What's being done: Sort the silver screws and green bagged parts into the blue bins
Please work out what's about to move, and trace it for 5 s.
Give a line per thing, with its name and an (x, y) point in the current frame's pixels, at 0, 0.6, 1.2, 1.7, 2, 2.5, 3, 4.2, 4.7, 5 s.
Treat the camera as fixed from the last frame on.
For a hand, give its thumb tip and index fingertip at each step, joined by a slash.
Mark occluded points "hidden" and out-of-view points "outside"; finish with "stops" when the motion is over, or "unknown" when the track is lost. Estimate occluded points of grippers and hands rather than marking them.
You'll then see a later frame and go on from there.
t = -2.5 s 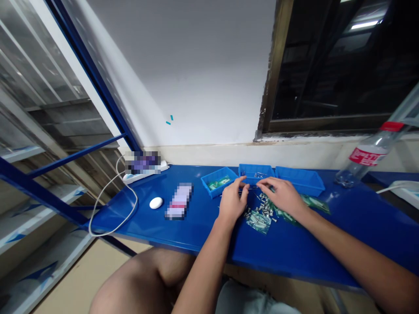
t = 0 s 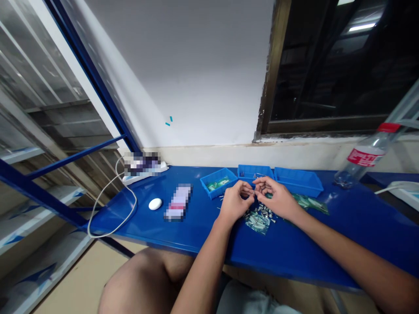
left hand: (253, 197)/(253, 191) (249, 191)/(247, 183) (252, 192)/(250, 180) (252, 196)/(252, 184) (252, 199)/(253, 185) (250, 193)/(250, 183) (250, 189)/(246, 176) (248, 191)/(250, 189) (255, 193)/(254, 187) (258, 194)/(255, 181)
right hand: (256, 193)/(254, 185) (257, 194)/(249, 182) (256, 192)/(251, 190) (256, 192)/(251, 189) (256, 197)/(252, 197) (257, 190)/(255, 191) (257, 187)/(256, 189) (263, 200)/(261, 198) (267, 182)/(268, 181) (264, 182)/(265, 179)

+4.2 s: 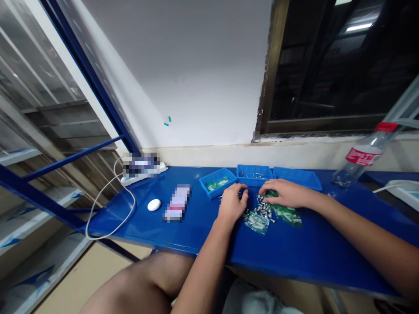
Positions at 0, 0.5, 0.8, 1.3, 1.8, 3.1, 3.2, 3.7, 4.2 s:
small green plastic bag of parts: hidden (270, 189) (262, 188) (263, 184) (250, 185) (258, 186) (259, 183) (252, 185) (254, 185)
left hand: (247, 192)/(250, 189) (254, 193)/(253, 187) (258, 194)/(255, 181) (253, 190)/(253, 181) (256, 196)/(258, 184) (255, 187)/(257, 189) (257, 189)/(258, 189) (259, 194)/(260, 188) (255, 190)/(253, 190)
right hand: (263, 200)/(260, 198) (266, 182)/(268, 181) (263, 182)/(264, 179) (262, 186)/(264, 179) (259, 193)/(250, 186) (265, 188)/(261, 190) (267, 187)/(263, 189) (265, 187)/(258, 174) (260, 189)/(258, 181)

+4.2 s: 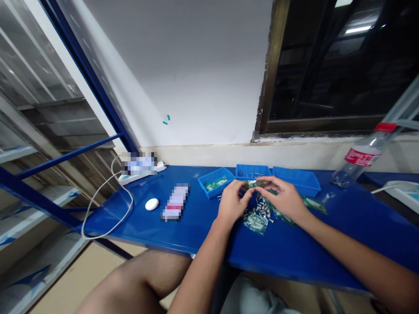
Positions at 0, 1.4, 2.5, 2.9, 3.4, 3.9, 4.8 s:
small green plastic bag of parts: (252, 185) (254, 186) (254, 185) (270, 171) (283, 175) (248, 184) hidden
left hand: (253, 190)/(251, 189) (252, 189)/(248, 182) (253, 190)/(250, 185) (245, 188)/(246, 187) (240, 191)/(243, 189) (244, 189)/(249, 180) (223, 181)/(226, 176)
right hand: (258, 189)/(257, 181) (259, 188)/(258, 185) (257, 190)/(260, 186) (273, 176)/(271, 172) (289, 176)/(281, 171) (260, 192)/(249, 185) (240, 234)/(223, 225)

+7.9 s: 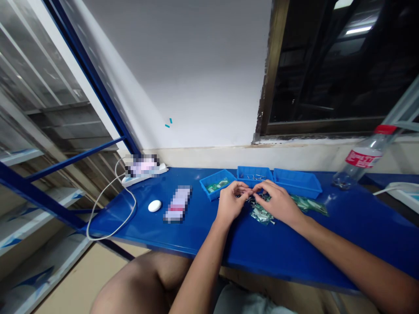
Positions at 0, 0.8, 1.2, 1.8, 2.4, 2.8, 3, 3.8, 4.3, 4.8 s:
left hand: (252, 192)/(248, 190) (253, 194)/(248, 179) (251, 196)/(249, 181) (249, 193)/(248, 181) (250, 194)/(248, 179) (252, 197)/(251, 183) (250, 191)/(246, 178) (249, 193)/(248, 180) (250, 194)/(249, 181) (250, 190)/(252, 189)
right hand: (257, 194)/(254, 193) (256, 194)/(251, 192) (254, 194)/(250, 192) (256, 195)/(248, 188) (254, 194)/(252, 194) (258, 194)/(258, 197) (257, 194)/(255, 198) (257, 189)/(254, 187) (256, 193)/(254, 194) (256, 193)/(254, 194)

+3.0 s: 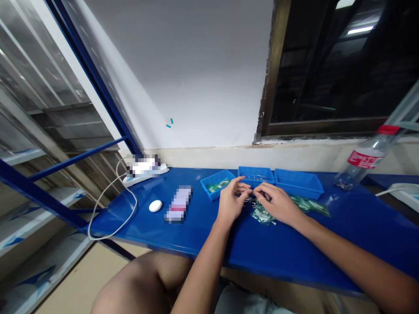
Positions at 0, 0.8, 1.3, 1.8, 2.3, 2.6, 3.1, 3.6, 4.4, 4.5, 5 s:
left hand: (251, 192)/(247, 178) (250, 193)/(249, 180) (251, 194)/(250, 181) (251, 191)/(253, 189) (253, 195)/(247, 191) (251, 190)/(246, 182) (248, 187)/(247, 183) (249, 188)/(250, 187) (252, 190)/(251, 185) (254, 192)/(251, 184) (251, 195)/(250, 182)
right hand: (258, 194)/(256, 198) (258, 190)/(255, 188) (257, 194)/(255, 194) (257, 194)/(255, 195) (256, 192)/(255, 196) (258, 190)/(257, 193) (256, 197)/(254, 194) (259, 193)/(255, 192) (260, 192)/(253, 187) (260, 191)/(255, 188) (256, 193)/(254, 194)

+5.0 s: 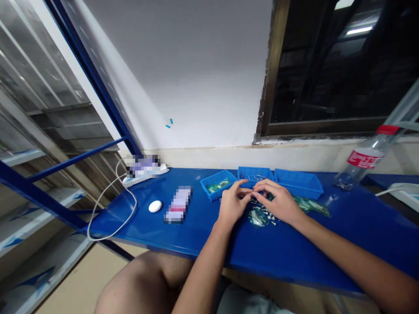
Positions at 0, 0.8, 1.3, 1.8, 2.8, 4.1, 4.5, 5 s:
small silver screw: (252, 193) (253, 191) (261, 180) hidden hidden hidden hidden hidden
left hand: (251, 195)/(250, 182) (251, 190)/(247, 180) (253, 198)/(255, 194) (249, 201)/(252, 196) (249, 200)/(252, 196) (248, 193)/(252, 185) (255, 193)/(252, 183) (250, 195)/(248, 179)
right hand: (255, 194)/(254, 194) (255, 194)/(254, 197) (265, 181)/(262, 184) (258, 193)/(255, 192) (256, 195)/(252, 195) (256, 194)/(250, 189) (259, 192)/(255, 190) (255, 194)/(252, 194)

